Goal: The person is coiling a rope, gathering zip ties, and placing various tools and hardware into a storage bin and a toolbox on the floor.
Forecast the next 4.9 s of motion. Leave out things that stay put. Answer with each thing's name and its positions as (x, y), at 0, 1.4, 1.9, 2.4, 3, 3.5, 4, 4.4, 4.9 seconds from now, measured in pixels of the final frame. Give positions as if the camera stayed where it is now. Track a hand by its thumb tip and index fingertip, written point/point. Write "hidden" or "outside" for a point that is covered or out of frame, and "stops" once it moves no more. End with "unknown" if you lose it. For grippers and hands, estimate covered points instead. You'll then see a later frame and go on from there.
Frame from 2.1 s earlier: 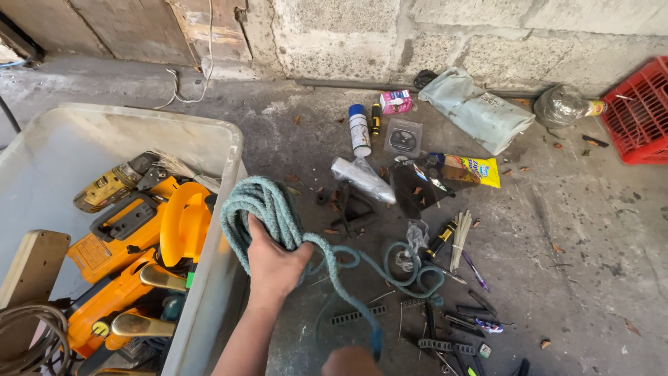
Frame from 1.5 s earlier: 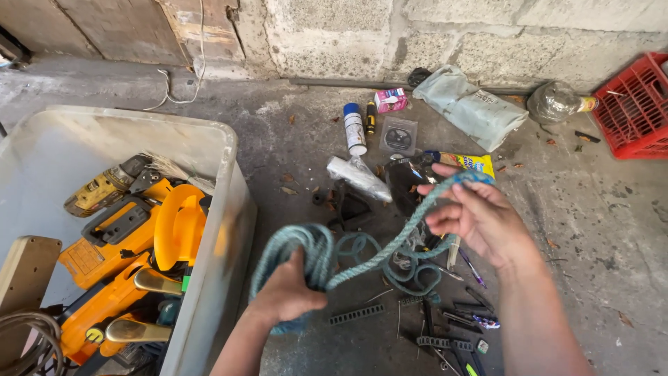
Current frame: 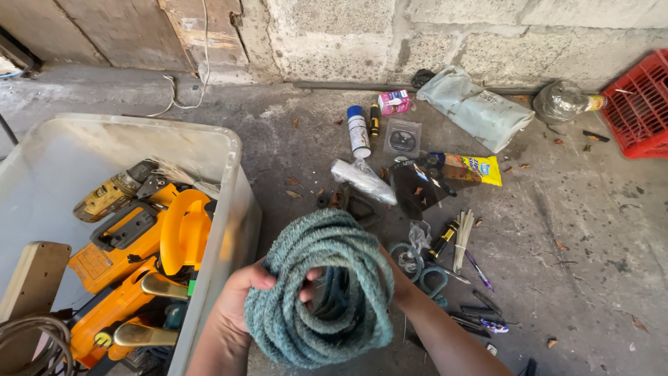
teal rope: (319, 287) (303, 251) (334, 298) (290, 265) (158, 221) (265, 244) (289, 246) (258, 226) (299, 252)
left hand: (273, 283)/(313, 259) (334, 279)/(291, 224) (322, 300)/(338, 260) (227, 260)/(271, 239) (71, 272)/(110, 201) (191, 263)/(240, 228) (238, 262)/(270, 224) (278, 237)/(247, 201) (330, 284)/(289, 224)
right hand: (351, 241)/(335, 252) (351, 278)/(342, 275) (370, 237)/(376, 222) (367, 240)/(366, 236) (418, 309)/(416, 313) (354, 246)/(354, 220) (304, 281)/(307, 274) (304, 340)/(303, 325) (348, 289)/(344, 278)

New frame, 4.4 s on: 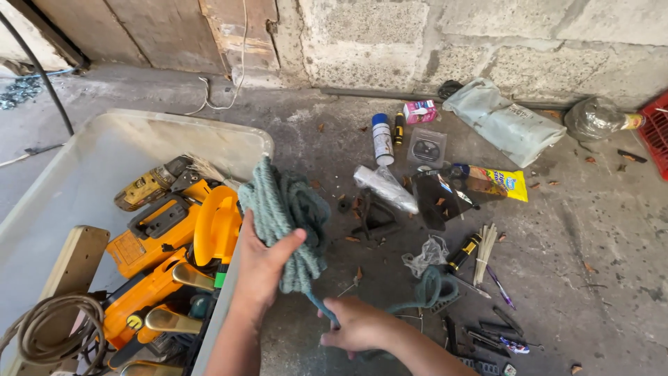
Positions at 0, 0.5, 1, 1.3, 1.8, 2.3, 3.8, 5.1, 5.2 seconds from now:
teal rope: (284, 222) (323, 251) (353, 306) (330, 289) (270, 218) (306, 234) (329, 279) (238, 249) (249, 243)
left hand: (306, 233)/(276, 197) (351, 283)/(312, 223) (349, 317)/(364, 269) (270, 300)/(325, 255) (260, 223)/(256, 191) (338, 253)/(307, 208) (291, 267)/(330, 245) (164, 309)/(218, 264) (183, 310)/(203, 220)
right hand: (321, 338)/(320, 323) (370, 290)/(366, 279) (399, 249)/(400, 232) (405, 222)/(406, 227) (342, 299)/(345, 300) (349, 311)/(340, 305) (381, 253)/(381, 259) (285, 260)/(264, 255) (299, 285)/(280, 277)

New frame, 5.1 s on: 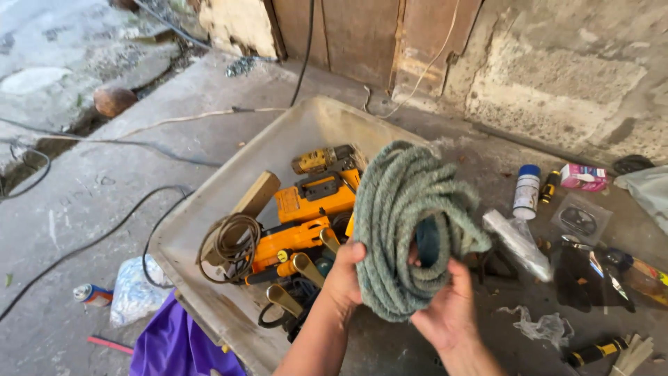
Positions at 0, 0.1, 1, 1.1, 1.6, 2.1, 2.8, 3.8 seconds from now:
teal rope: (414, 230) (418, 229) (367, 273) (336, 255) (273, 238) (227, 255) (228, 266) (240, 270)
left hand: (366, 248)/(407, 233) (384, 255)/(399, 196) (330, 359)/(341, 243) (297, 331)/(317, 246) (183, 245)/(171, 233) (183, 261)/(165, 246) (181, 264)/(153, 251) (182, 266)/(152, 254)
right hand: (441, 257)/(416, 245) (436, 285)/(415, 271) (417, 236)/(413, 219) (385, 227)/(383, 211) (311, 222)/(321, 203) (238, 265)/(250, 225) (236, 291)/(238, 258) (242, 302)/(251, 265)

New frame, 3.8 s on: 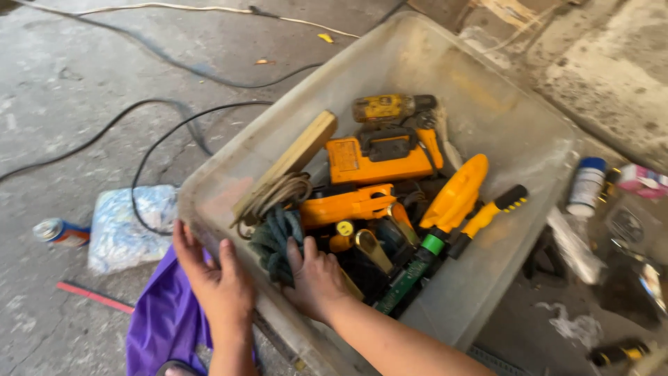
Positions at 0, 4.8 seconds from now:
left hand: (222, 244)/(177, 222) (490, 307)/(497, 265)
right hand: (281, 285)/(291, 238) (611, 339)/(599, 326)

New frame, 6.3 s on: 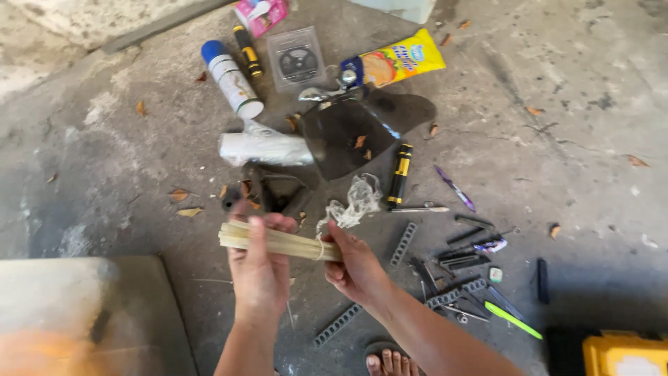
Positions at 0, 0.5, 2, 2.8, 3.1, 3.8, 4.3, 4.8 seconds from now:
bundle of off-white zip ties: (287, 244) (370, 253) (505, 332) outside outside outside outside outside
yellow and black Ingco toolbox: (626, 360) outside outside outside outside outside outside outside
left hand: (257, 220)/(247, 201) (376, 236)/(383, 244) (512, 305)/(510, 315) (588, 374)/outside outside outside outside outside
right hand: (330, 222)/(326, 241) (550, 291)/(586, 277) outside outside outside outside outside outside

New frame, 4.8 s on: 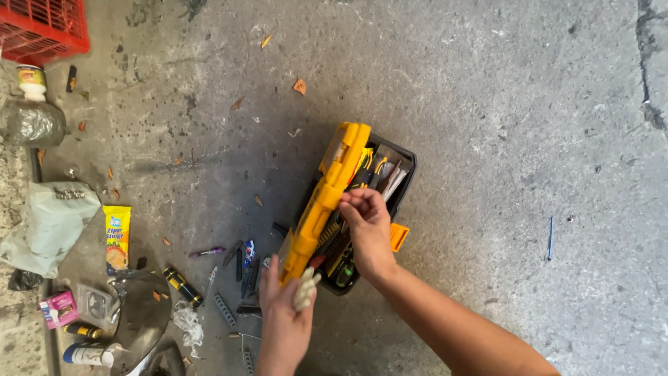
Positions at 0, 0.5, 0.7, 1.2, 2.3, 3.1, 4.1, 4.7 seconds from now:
bundle of off-white zip ties: (306, 289) (291, 250) (298, 241) (335, 233) (345, 223) (348, 216) hidden hidden
left hand: (309, 292)/(312, 291) (298, 256)/(293, 247) (298, 258)/(297, 251) (311, 268)/(295, 245) (306, 267)/(294, 245) (311, 279)/(299, 252) (355, 314)/(343, 281) (357, 326)/(341, 292)
right hand: (344, 203)/(350, 194) (302, 242)/(303, 202) (290, 257)/(298, 220) (354, 212)/(350, 209) (357, 187)/(357, 187) (370, 193)/(369, 183) (388, 231)/(400, 232) (378, 260)/(384, 245)

